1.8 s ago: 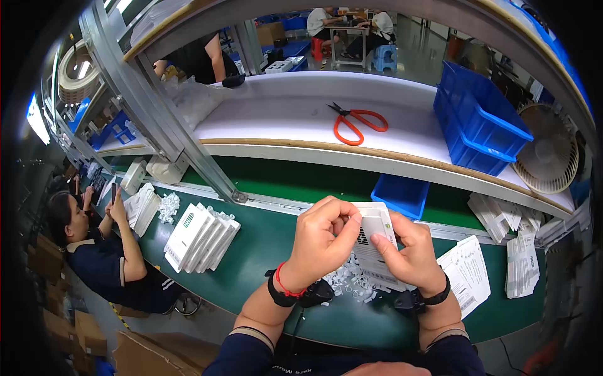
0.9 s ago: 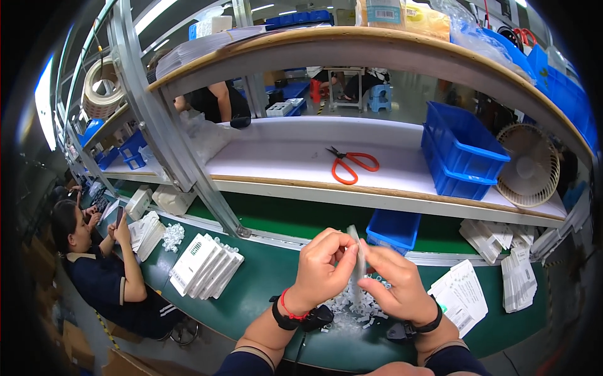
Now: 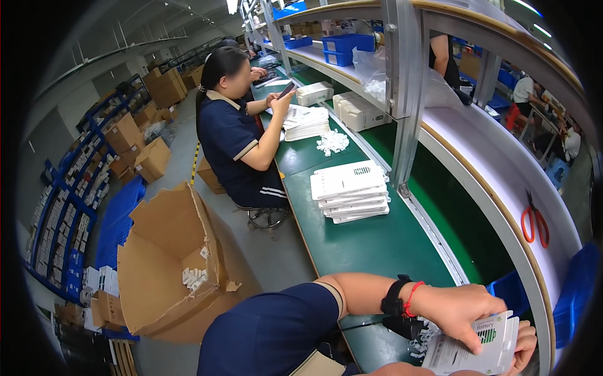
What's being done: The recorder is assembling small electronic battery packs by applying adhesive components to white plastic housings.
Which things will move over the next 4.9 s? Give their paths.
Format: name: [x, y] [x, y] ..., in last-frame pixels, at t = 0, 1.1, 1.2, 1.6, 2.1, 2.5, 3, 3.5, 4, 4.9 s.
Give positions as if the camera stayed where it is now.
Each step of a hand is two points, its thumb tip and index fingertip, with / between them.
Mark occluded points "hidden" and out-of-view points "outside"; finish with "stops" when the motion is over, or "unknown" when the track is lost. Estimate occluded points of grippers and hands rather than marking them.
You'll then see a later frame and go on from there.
white battery box: [473, 346] [495, 309] [494, 312] [510, 302] [517, 295] [517, 281] [514, 307] [503, 310] [511, 311] [495, 293]
small white plastic hang hook: hidden [481, 279] [482, 282] [498, 276] [514, 268] [511, 263] [505, 303] [500, 318] hidden hidden
left hand: [474, 349]/[493, 318] [444, 324]/[508, 299] [450, 321]/[505, 303] [487, 288]/[489, 293] [494, 303]/[503, 250] [484, 308]/[511, 233] [471, 322]/[515, 277] [468, 315]/[517, 288] [462, 315]/[513, 279] [465, 299]/[500, 249]
right hand: [504, 354]/[512, 345] [456, 332]/[465, 313] [448, 335]/[455, 321] [468, 326]/[469, 316] [474, 313]/[471, 318] [473, 318]/[484, 309] [502, 323]/[520, 292] [493, 314]/[501, 305] [515, 318]/[513, 317] [497, 316]/[536, 291]

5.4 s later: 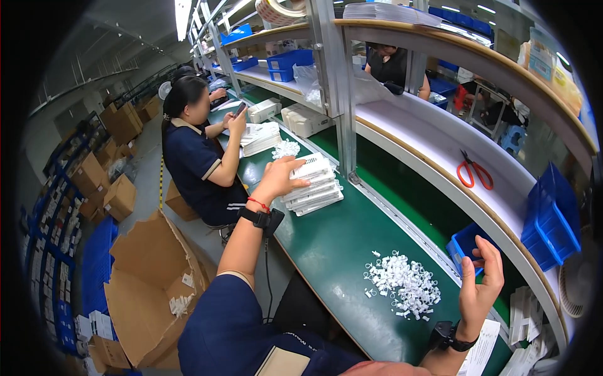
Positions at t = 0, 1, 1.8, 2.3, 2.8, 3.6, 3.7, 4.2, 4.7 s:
white battery box: [481, 346] [471, 344] [461, 265] [453, 262] [456, 260] stops
small white plastic hang hook: hidden [374, 253] [454, 259] [451, 250] stops
left hand: [309, 187]/[304, 163] [372, 256]/[372, 253] [443, 263]/[451, 257] [449, 252]/[455, 245] [452, 255]/[458, 246] [450, 255]/[453, 249] stops
right hand: [471, 261]/[482, 239] [460, 342]/[483, 339] [472, 262]/[472, 254] [456, 258]/[458, 252] [462, 257]/[464, 256] stops

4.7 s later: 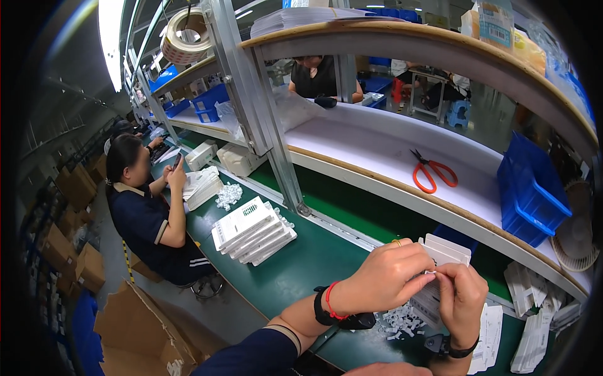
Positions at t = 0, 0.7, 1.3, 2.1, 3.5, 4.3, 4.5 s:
white battery box: [436, 277] [436, 277] [437, 277] [436, 278] [424, 278] [424, 274] [431, 280]
small white plastic hang hook: [431, 272] [430, 273] [431, 273] [430, 272] [422, 250] [426, 276] [434, 284]

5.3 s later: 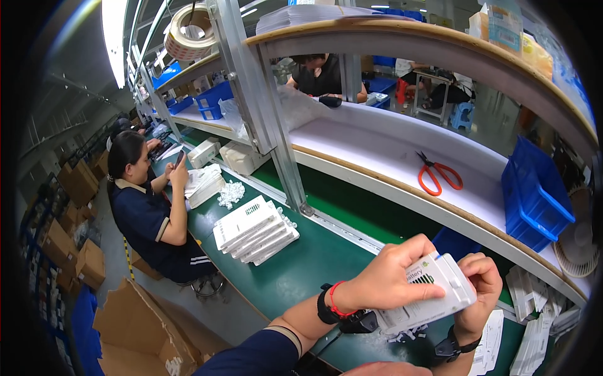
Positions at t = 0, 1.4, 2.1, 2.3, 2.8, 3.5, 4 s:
white battery box: [429, 293] [428, 265] [442, 239] [428, 232] [447, 250] stops
small white plastic hang hook: [455, 283] hidden [441, 208] [428, 210] [446, 240] [454, 247] hidden
left hand: [440, 293]/[432, 263] [415, 266]/[431, 237] [432, 251]/[426, 228] [438, 269]/[407, 190] [428, 273]/[436, 222] [417, 267]/[438, 211] [423, 271]/[435, 218]
right hand: [458, 277]/[464, 273] [419, 297]/[415, 289] [418, 280]/[415, 274] [410, 273]/[418, 276] [454, 263]/[458, 224] [445, 248]/[449, 237] [465, 249]/[465, 239]

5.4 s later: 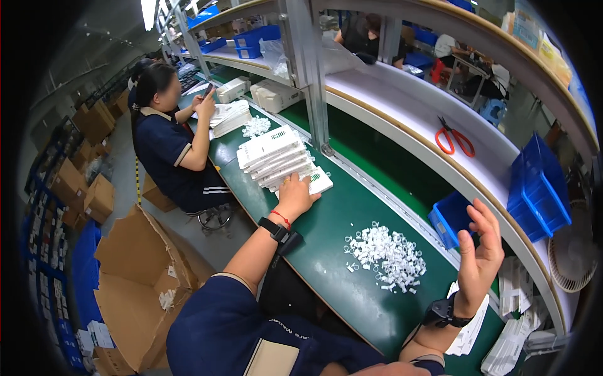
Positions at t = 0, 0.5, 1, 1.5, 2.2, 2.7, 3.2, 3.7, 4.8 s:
white battery box: [466, 324] [459, 311] [466, 295] [491, 275] [447, 229] [439, 222] [435, 225] stops
small white plastic hang hook: hidden hidden hidden [433, 218] [445, 228] [441, 215] [436, 200] [439, 205] hidden
left hand: [317, 196]/[308, 181] [366, 227]/[383, 220] [376, 224]/[381, 222] [427, 230]/[427, 222] [439, 230]/[446, 224] [436, 216]/[438, 213] [433, 201]/[433, 199] [435, 203]/[435, 201] [442, 226]/[437, 200]
right hand: [461, 232]/[470, 208] [475, 298]/[486, 293] [463, 303]/[483, 293] [501, 283]/[509, 273] [449, 236]/[451, 229] [447, 228]/[452, 214] [435, 228]/[443, 202] [432, 239]/[440, 210] [461, 224]/[459, 212]

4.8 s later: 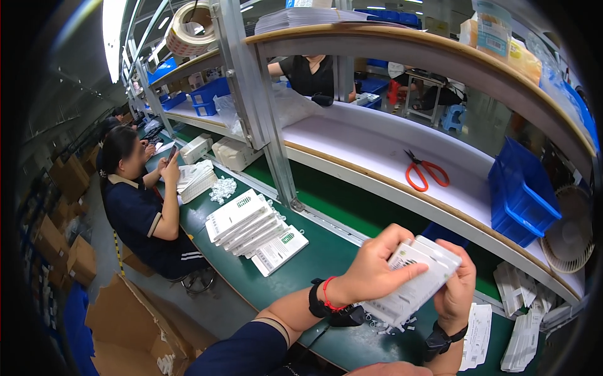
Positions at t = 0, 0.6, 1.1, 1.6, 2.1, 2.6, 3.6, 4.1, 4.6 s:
white battery box: [412, 280] [388, 278] [413, 260] [428, 245] [410, 229] [422, 250] [420, 248] [412, 238] [283, 241]
left hand: [424, 272]/[415, 248] [360, 294]/[430, 238] [401, 256]/[419, 237] [416, 245]/[419, 243] [416, 262]/[401, 192] [417, 276]/[425, 220] [401, 269]/[423, 216] [399, 263]/[409, 205] [293, 261]/[284, 240]
right hand: [443, 262]/[440, 250] [399, 288]/[387, 274] [407, 290]/[402, 284] [421, 269]/[414, 266] [420, 267]/[421, 251] [439, 263]/[440, 232] [441, 248]/[442, 237] [423, 255]/[435, 225] [435, 262]/[442, 234]

